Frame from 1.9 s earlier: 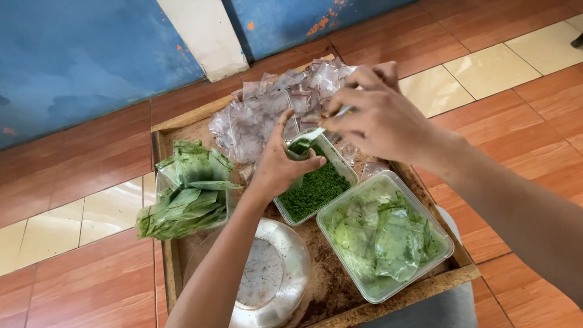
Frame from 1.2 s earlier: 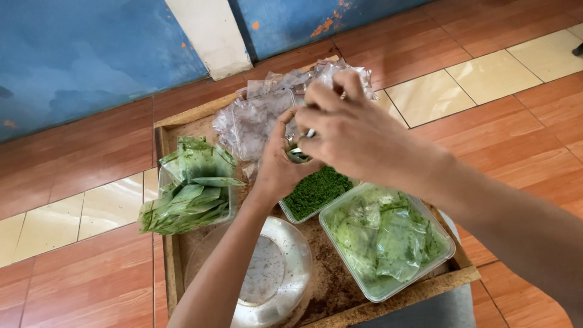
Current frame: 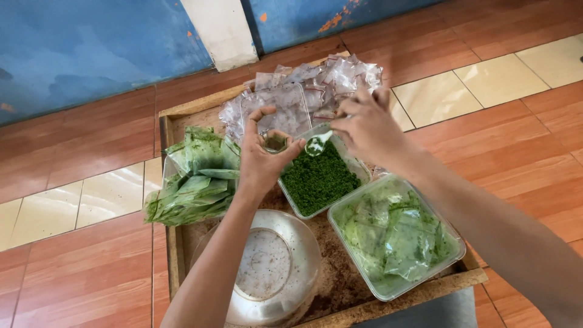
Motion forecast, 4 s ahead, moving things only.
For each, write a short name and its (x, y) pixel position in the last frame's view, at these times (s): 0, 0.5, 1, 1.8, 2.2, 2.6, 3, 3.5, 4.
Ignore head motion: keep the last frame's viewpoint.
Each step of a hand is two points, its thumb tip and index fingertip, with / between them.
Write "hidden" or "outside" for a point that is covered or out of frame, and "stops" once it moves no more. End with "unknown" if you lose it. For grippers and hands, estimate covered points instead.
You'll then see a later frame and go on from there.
white plastic spoon: (328, 136) (315, 157) (332, 143) (328, 153) (323, 157) (318, 162) (353, 122) (327, 181) (324, 189)
small green-stained zip bag: (276, 143) (275, 143) (279, 144) (316, 159) (310, 163) (308, 166) (292, 170) (286, 159) (281, 150)
left hand: (304, 147)/(274, 110) (303, 144)/(270, 109) (307, 147)/(276, 111) (345, 167)/(320, 119) (335, 170)/(314, 121) (332, 177)/(312, 123) (289, 143)/(262, 104) (297, 136)/(252, 97) (313, 150)/(267, 103)
right hand: (335, 132)/(329, 132) (321, 153)/(321, 152) (341, 136)/(340, 134) (336, 155)/(330, 146) (323, 179)/(325, 160) (322, 162)/(320, 155) (368, 115)/(364, 109) (338, 170)/(334, 171) (330, 179)/(329, 181)

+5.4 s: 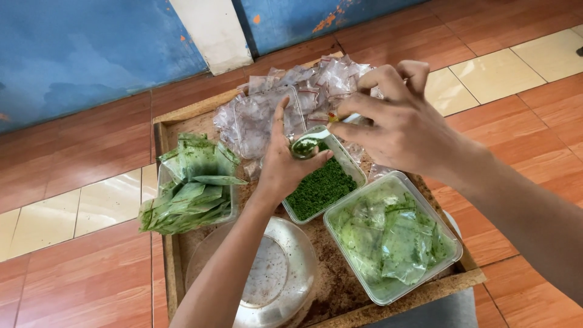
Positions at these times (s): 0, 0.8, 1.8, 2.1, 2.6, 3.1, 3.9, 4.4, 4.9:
white plastic spoon: (323, 134) hidden (336, 181) stops
small green-stained zip bag: (304, 150) (302, 153) (293, 175) (304, 184) (328, 207) (317, 228) (280, 225) (268, 204) (268, 204)
left hand: (331, 153)/(287, 95) (317, 152)/(295, 99) (307, 152)/(265, 101) (323, 165)/(280, 104) (337, 240)/(302, 193) (323, 264)/(280, 219) (197, 284)/(170, 265) (176, 285)/(154, 274) (160, 290)/(140, 289)
right hand: (340, 124)/(334, 128) (305, 176)/(309, 165) (329, 181)/(331, 165) (325, 209)/(317, 194) (343, 238)/(340, 217) (331, 250)/(328, 238) (278, 242)/(273, 219) (305, 203)/(305, 178) unknown

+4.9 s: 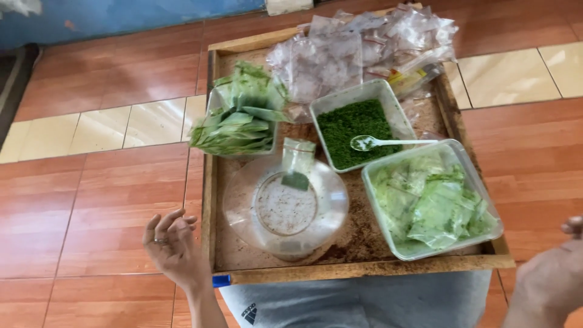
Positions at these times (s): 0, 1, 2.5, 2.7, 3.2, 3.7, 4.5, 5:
small green-stained zip bag: (297, 164) (308, 167) (223, 105) stops
small green-stained zip bag: hidden hidden (442, 224) (429, 225) (446, 220) (441, 221) (437, 207) (428, 203)
left hand: (178, 223)/(159, 217) (205, 221)/(188, 211) (175, 261)/(163, 245) (200, 267)/(215, 248) (336, 286)/(318, 279) (399, 267)/(395, 250) (388, 257)/(383, 239) (386, 254)/(381, 237)

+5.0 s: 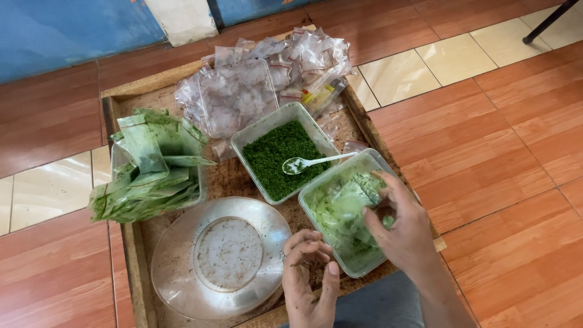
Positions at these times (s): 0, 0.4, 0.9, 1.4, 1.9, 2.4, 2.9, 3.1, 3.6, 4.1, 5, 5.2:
small green-stained zip bag: (359, 200) (360, 203) (388, 203) (396, 208) (368, 230) (361, 239) (358, 253) (355, 242) (353, 280) (355, 279) (354, 265) (358, 266)
left hand: (329, 260)/(322, 246) (328, 257)/(322, 243) (337, 252)/(330, 236) (366, 253)/(354, 227) (392, 260)/(339, 198) (380, 243)/(360, 224) (379, 267)/(371, 240) (353, 257)/(367, 219) outside/(390, 228) outside/(382, 265) (385, 283)/(377, 255) (390, 286)/(376, 262)
right hand: (364, 212)/(373, 175) (369, 216)/(370, 179) (400, 220)/(422, 168) (424, 217)/(433, 167) (383, 248)/(403, 210) (378, 245)/(414, 224) (381, 242)/(380, 219) (370, 245)/(375, 215) (378, 252)/(376, 214) (375, 251)/(375, 223) (366, 272)/(368, 265) (371, 268)/(377, 273)

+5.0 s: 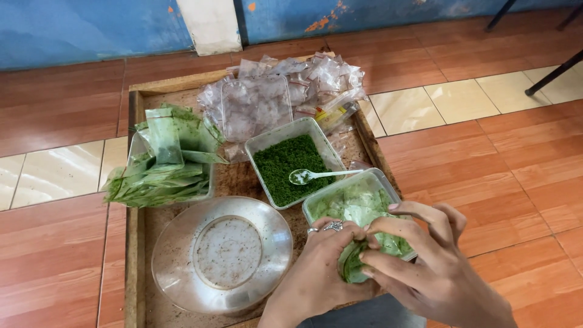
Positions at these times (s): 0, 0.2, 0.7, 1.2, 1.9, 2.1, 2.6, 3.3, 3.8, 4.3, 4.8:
white plastic spoon: (322, 174) (322, 174) (322, 174) (322, 174) (322, 174) (322, 174) (322, 174) (322, 174) (322, 174) (329, 181) (321, 158)
small green-stained zip bag: (354, 261) (357, 263) (358, 268) (364, 261) (361, 255) (362, 254) (367, 249) (320, 243) (314, 226) (263, 208) (260, 187)
left hand: (381, 282)/(376, 254) (385, 285)/(374, 261) (392, 296)/(380, 262) (394, 279)/(384, 253) (369, 272)/(372, 241) (373, 276)/(373, 245) (383, 262)/(374, 234) (361, 257)/(345, 229) (331, 242)/(326, 213) (295, 212)/(291, 195) (292, 192)/(283, 185)
right hand: (365, 267)/(368, 261) (369, 265)/(375, 271) (369, 265)/(374, 272) (389, 266)/(388, 270) (374, 310)/(377, 274) (374, 308)/(378, 275) (381, 296)/(380, 261) (369, 250)/(371, 216) (328, 260)/(338, 209) (333, 187)/(336, 180) (342, 153)/(338, 155)

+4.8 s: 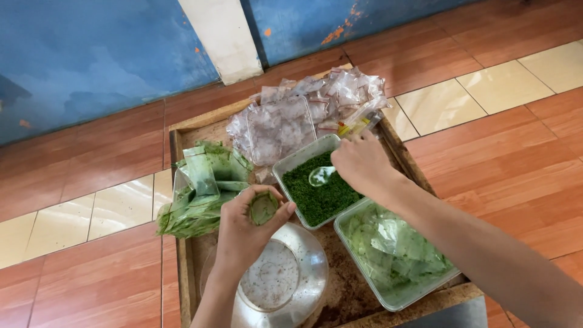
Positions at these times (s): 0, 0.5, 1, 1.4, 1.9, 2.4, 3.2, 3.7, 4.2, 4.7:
white plastic spoon: (329, 170) (319, 192) (337, 170) (350, 150) (332, 149) (333, 145) (315, 172) (322, 190) (344, 159) (354, 140)
small green-stained zip bag: (263, 208) (263, 203) (285, 189) (311, 172) (318, 162) (313, 164) (272, 152) (276, 154) (292, 154) (299, 159)
left hand: (293, 209)/(285, 204) (290, 205)/(284, 196) (303, 197)/(296, 187) (324, 185)/(314, 176) (342, 178)/(332, 172) (336, 174)/(327, 174) (299, 149)/(291, 144) (302, 152)/(294, 145) (316, 158)/(307, 152) (322, 164)/(311, 160)
right hand: (350, 163)/(347, 165) (323, 189)/(329, 191) (343, 169)/(339, 165) (365, 147)/(357, 141) (351, 143)/(341, 147) (347, 146)/(342, 140) (322, 166)/(325, 170) (323, 186)/(325, 188) (349, 158)/(344, 156) (369, 138)/(360, 133)

